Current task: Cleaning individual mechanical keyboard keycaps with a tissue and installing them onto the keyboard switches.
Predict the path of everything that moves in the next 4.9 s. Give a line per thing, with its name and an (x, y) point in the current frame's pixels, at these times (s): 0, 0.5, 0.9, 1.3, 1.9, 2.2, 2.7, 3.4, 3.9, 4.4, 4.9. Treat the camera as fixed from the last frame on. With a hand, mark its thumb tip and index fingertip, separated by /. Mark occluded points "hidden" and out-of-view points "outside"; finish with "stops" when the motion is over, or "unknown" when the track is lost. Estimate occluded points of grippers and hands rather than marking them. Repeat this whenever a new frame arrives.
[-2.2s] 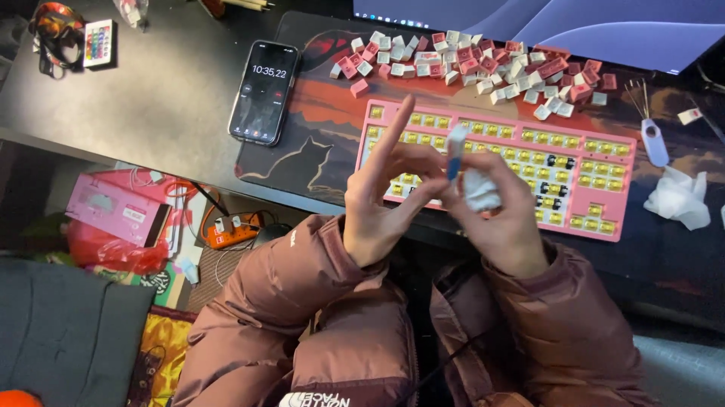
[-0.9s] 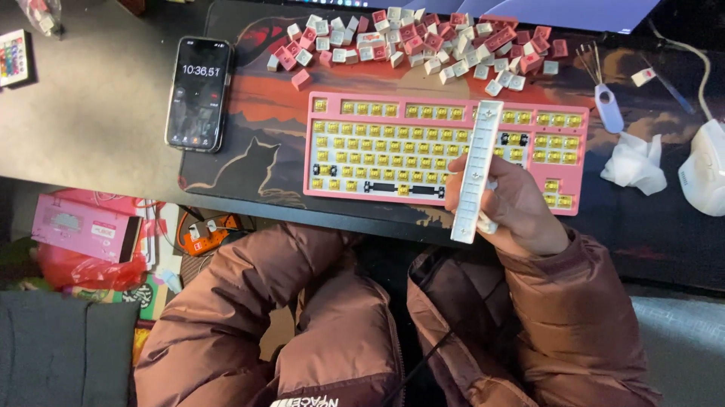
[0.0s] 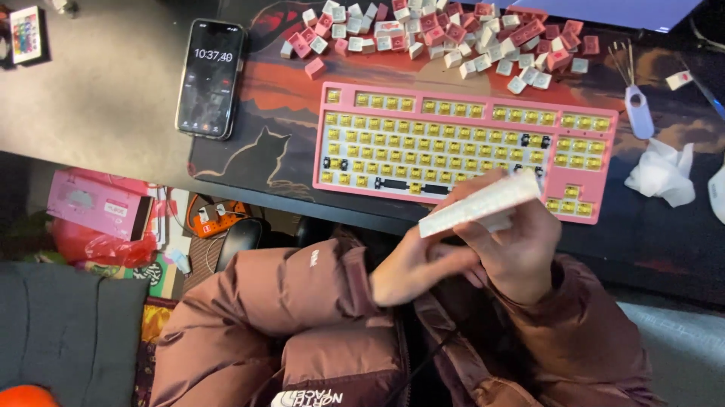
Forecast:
white patterned spacebar keycap: (480, 205) (508, 178) (416, 190) stops
crumpled white tissue: (496, 222) (417, 238) (274, 162) (250, 137) (259, 136) stops
left hand: (469, 266)/(476, 227) (397, 255)/(407, 253) (261, 170)/(263, 152) (286, 188)/(313, 156) (367, 187)/(384, 178) (367, 186)/(384, 177) (384, 198)/(386, 186) (386, 202)/(386, 187) (378, 205)/(386, 186) (404, 224)/(415, 201) (405, 223)/(408, 200)
right hand: (448, 224)/(462, 191) (489, 197)/(486, 175) (420, 200)/(415, 173) (414, 193)/(415, 175) (460, 192)/(460, 186) (461, 200)/(456, 187) (452, 200)/(452, 191) (450, 210)/(452, 192) (445, 206)/(446, 191) (411, 213)/(415, 195) (421, 213)/(425, 210)

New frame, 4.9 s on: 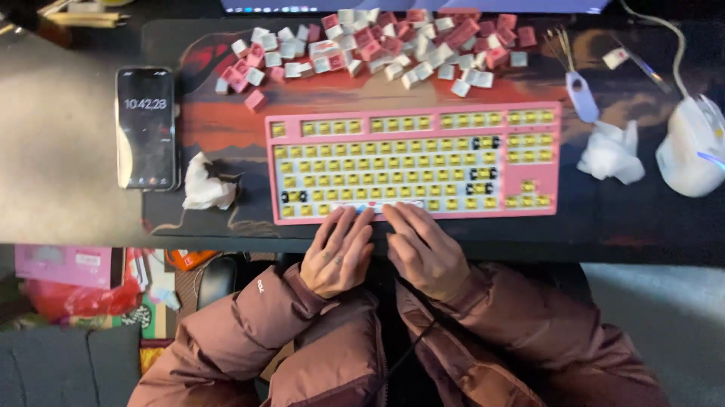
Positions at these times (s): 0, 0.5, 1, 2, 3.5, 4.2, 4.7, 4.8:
white patterned spacebar keycap: (376, 208) (368, 226) stops
crumpled white tissue: (206, 185) (206, 185) (206, 185) (206, 185) (249, 188) (388, 210) (398, 220) (385, 246)
small pink flower keycap: hidden hidden hidden hidden (456, 122) (448, 172) (442, 215) (437, 223)
left hand: (371, 247)/(369, 226) (412, 308)/(434, 275) (402, 295)/(425, 260) (399, 297)/(375, 292) (248, 201)/(246, 186) (394, 210)/(388, 217) (381, 208)/(409, 194) (380, 224)/(412, 218)
right hand: (384, 236)/(387, 234) (600, 143)/(595, 126) (662, 114)/(619, 98) (646, 72)/(673, 80) (456, 133)/(470, 115) (408, 220)/(408, 202) (442, 222)/(450, 205) (436, 229)/(446, 210)

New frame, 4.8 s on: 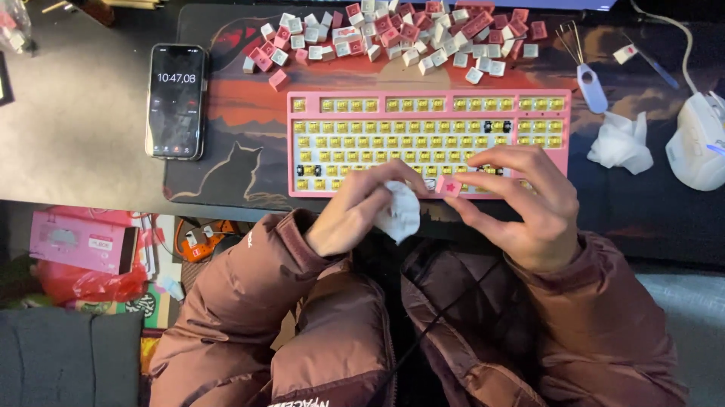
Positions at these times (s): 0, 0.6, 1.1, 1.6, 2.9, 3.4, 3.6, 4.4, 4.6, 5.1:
crumpled white tissue: (398, 211) (400, 236) (405, 234) (428, 229) (413, 228) (412, 226) (407, 221) (403, 231) (440, 218) (420, 188)
thin white wipe: (620, 144) (620, 144) (621, 144) (480, 224) (455, 227) (464, 213) (619, 145) (638, 148) stops
small pink flower keycap: (450, 187) (428, 211) (430, 207) (449, 208) (432, 205) (425, 202) (406, 183) (398, 175) (396, 177) (407, 179)
left hand: (395, 188)/(425, 187) (412, 217)/(443, 212) (420, 221)/(444, 198) (441, 221)/(452, 193) (431, 221)/(439, 189) (420, 213)/(433, 187) (401, 191)/(426, 177) (390, 189)/(428, 176) (385, 192)/(423, 175) (414, 196)/(415, 168)
right hand: (449, 193)/(460, 174) (495, 199)/(518, 150) (608, 150)/(613, 138) (462, 217)/(469, 203) (444, 242)/(443, 212) (471, 234)/(472, 211) (647, 131)/(651, 125) (402, 265)/(412, 252) (451, 247)/(470, 233) (411, 193)/(420, 191)

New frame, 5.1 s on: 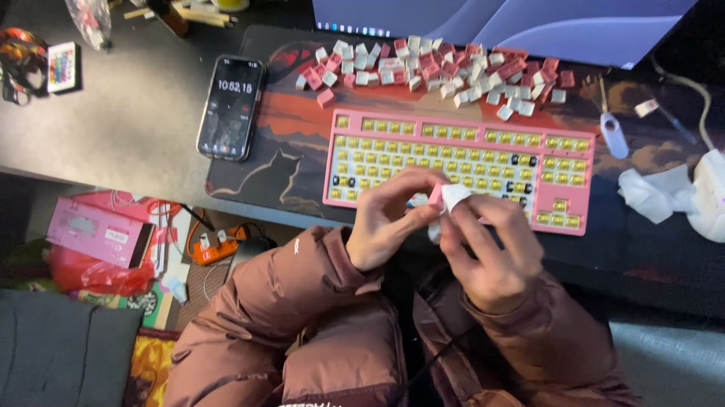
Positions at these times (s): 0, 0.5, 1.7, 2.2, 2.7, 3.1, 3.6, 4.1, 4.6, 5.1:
crumpled white tissue: (449, 205) (431, 216) (426, 222) (418, 231) (502, 218) (500, 244) (526, 244) (533, 230) (530, 228) (526, 227)
small pink flower keycap: (437, 196) (421, 205) (418, 200) (424, 186) (417, 172) (445, 192) (485, 220) (496, 210) (494, 209) (490, 209)
left hand: (443, 211)/(445, 186) (430, 222)/(432, 191) (424, 212)/(430, 190) (427, 191)/(440, 180) (410, 178)/(439, 175) (436, 198)/(460, 191) (470, 227)/(483, 222) (452, 215)/(433, 209) (429, 231)/(404, 229) (444, 212)/(449, 207)
right hand: (442, 206)/(450, 206) (426, 223)/(432, 219) (429, 231)/(435, 223) (430, 225)/(434, 221) (499, 200)/(533, 207) (509, 219)/(485, 202) (482, 226)/(492, 209) (493, 215)/(498, 201) (492, 213)/(494, 201) (487, 216)/(489, 202)

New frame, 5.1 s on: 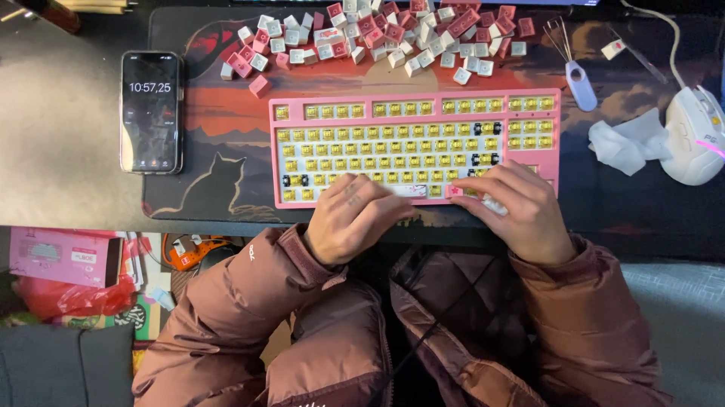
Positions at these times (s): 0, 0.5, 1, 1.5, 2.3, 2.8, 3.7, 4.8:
crumpled white tissue: (494, 205) (492, 205) (489, 198) (492, 201) (501, 212) (501, 213) (500, 1) (466, 165)
long pink keycap: (462, 23) (462, 23) (462, 23) (462, 23) (462, 23) (462, 23) outside (394, 172)
left hand: (403, 207)/(407, 199) (418, 207)/(423, 192) (419, 208)/(431, 189) (419, 206)/(429, 189) (424, 213)/(447, 194) (428, 223)/(452, 195) (439, 211)/(445, 177) (381, 192)/(391, 153)
right hand: (453, 197)/(453, 182) (452, 196)/(455, 187) (453, 198)/(457, 188) (455, 198)/(454, 186) (459, 214)/(457, 194) (455, 217)/(456, 195) (458, 10)/outside (449, 178)/(523, 125)

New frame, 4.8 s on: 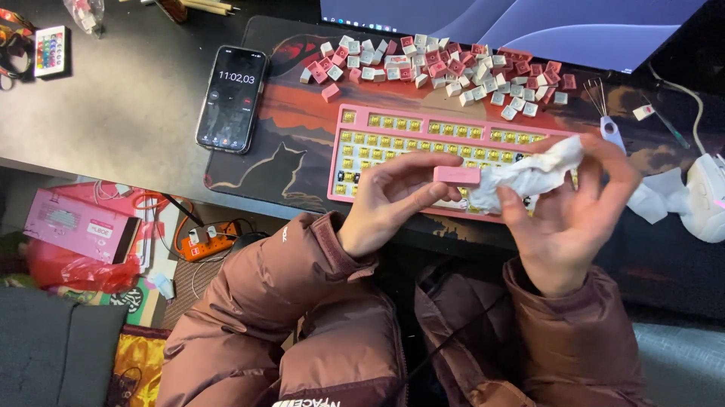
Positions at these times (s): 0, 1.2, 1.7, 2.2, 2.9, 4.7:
crumpled white tissue: (526, 175) (612, 182) stops
thin white wipe: (655, 194) (691, 186) (475, 205) (461, 202) (463, 199) (662, 227)
long pink keycap: (457, 175) (458, 188) (455, 185) (451, 183) (448, 184) (435, 172)
left hand: (444, 190)/(455, 159) (448, 194)/(464, 162) (448, 201)/(463, 178) (442, 198)/(459, 177) (436, 185)/(454, 169) (428, 179)/(439, 150)
right hand: (504, 188)/(582, 147) (655, 212)/(704, 196) (475, 230)/(474, 189) (467, 227)/(459, 187) (480, 196)/(492, 173) (655, 243)/(655, 224)

